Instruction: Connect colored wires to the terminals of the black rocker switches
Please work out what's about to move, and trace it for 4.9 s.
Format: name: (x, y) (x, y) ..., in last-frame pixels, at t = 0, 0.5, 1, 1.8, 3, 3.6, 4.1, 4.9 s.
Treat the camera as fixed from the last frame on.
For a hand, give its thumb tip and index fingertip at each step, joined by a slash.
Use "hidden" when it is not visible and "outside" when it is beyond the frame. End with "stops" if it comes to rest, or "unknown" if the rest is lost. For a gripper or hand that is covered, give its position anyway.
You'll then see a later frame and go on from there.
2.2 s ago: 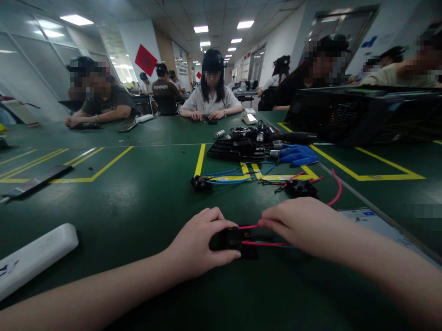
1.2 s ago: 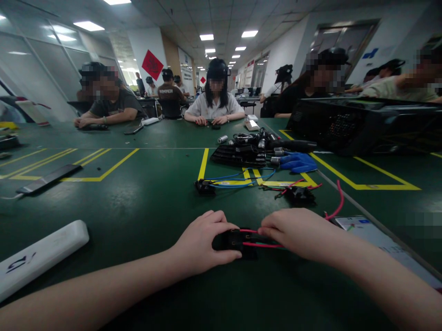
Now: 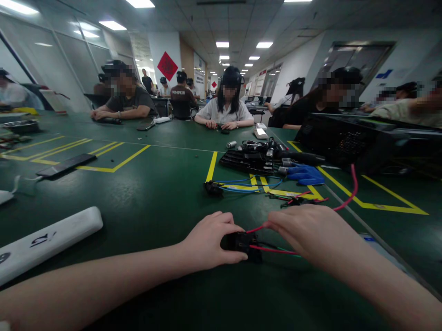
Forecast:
red wire: (311, 213) (302, 232) (329, 217) (320, 222) hidden (309, 218) (310, 227) (309, 236)
right hand: (275, 224)/(275, 232) (271, 230)/(278, 244) (273, 227)/(273, 234) (276, 231)/(272, 236) unknown

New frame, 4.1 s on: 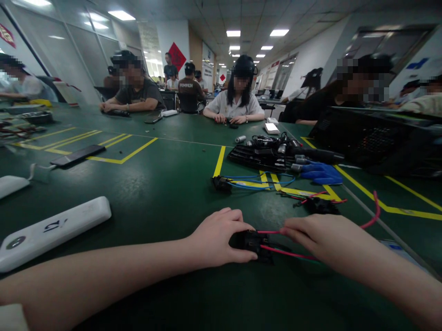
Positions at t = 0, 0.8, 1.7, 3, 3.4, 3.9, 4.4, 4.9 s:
red wire: (328, 230) (327, 240) (322, 239) (293, 234) stops
red wire: (296, 256) (296, 256) (296, 256) (286, 257) (323, 273) (332, 310) (352, 306) (348, 320)
right hand: (286, 229)/(294, 245) (284, 233)/(296, 252) (284, 234)/(296, 253) (279, 250)/(286, 261) (314, 284)/(284, 267) (292, 279)/(280, 278) (302, 276)/(285, 272) (309, 296)/(279, 280)

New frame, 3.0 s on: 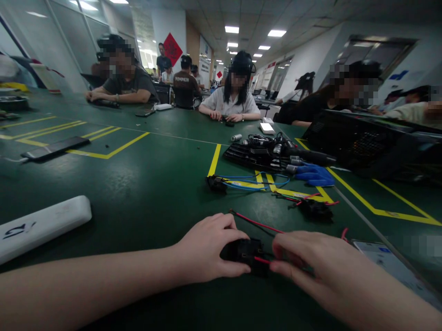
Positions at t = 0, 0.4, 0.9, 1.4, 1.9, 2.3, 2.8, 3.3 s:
red wire: (283, 265) (321, 282) (328, 316) (349, 312) (343, 325) (344, 320) (338, 326) (349, 293)
right hand: (275, 255)/(282, 268) (311, 293)/(279, 274) (287, 285)/(274, 283) (298, 283)/(280, 278) (303, 302)/(273, 285) (304, 295)/(281, 283) (302, 303)/(277, 287) (333, 303)/(290, 281)

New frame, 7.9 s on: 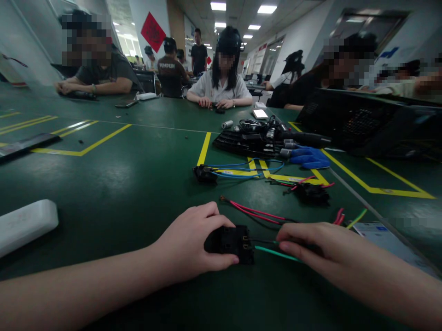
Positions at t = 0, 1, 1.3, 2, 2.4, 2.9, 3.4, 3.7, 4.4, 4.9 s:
right hand: (281, 243)/(283, 257) (284, 234)/(283, 244) (286, 226)/(278, 228) (278, 223)/(277, 227) (274, 226)/(276, 229) (271, 226)/(274, 227) (268, 231)/(273, 225) (275, 224)/(278, 232) (271, 230)/(278, 230) (272, 231)/(278, 233)

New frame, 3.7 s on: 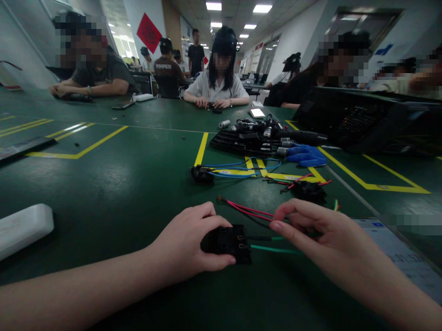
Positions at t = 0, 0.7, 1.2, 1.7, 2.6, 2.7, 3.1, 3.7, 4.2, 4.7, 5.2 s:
right hand: (271, 222)/(275, 231) (268, 229)/(274, 229) (268, 229)/(275, 231) (268, 232)/(271, 230) (272, 228)/(283, 244) (271, 227)/(279, 241) (267, 229)/(284, 248) (267, 231)/(286, 252) (264, 231)/(280, 250) (265, 234)/(279, 253) (268, 227)/(291, 250)

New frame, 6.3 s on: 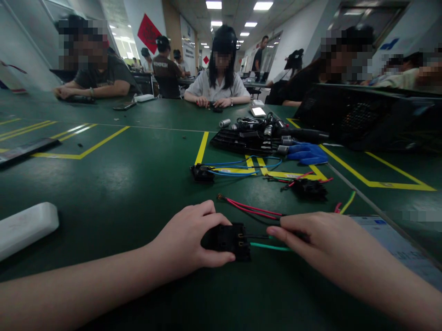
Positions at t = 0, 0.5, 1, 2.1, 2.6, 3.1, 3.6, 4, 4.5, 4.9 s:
green-yellow wire with black sleeve: (303, 236) (301, 235) (299, 234) (301, 238) (302, 238) (299, 229) (301, 231) (302, 237) (300, 225) (302, 237)
right hand: (268, 227)/(291, 248) (269, 225)/(288, 247) (270, 223)/(293, 248) (266, 227)/(287, 248) (271, 231)/(289, 252) (275, 223)/(298, 247) (272, 227)/(289, 246) (273, 232)/(284, 249) (276, 221)/(291, 241) (270, 231)/(282, 247)

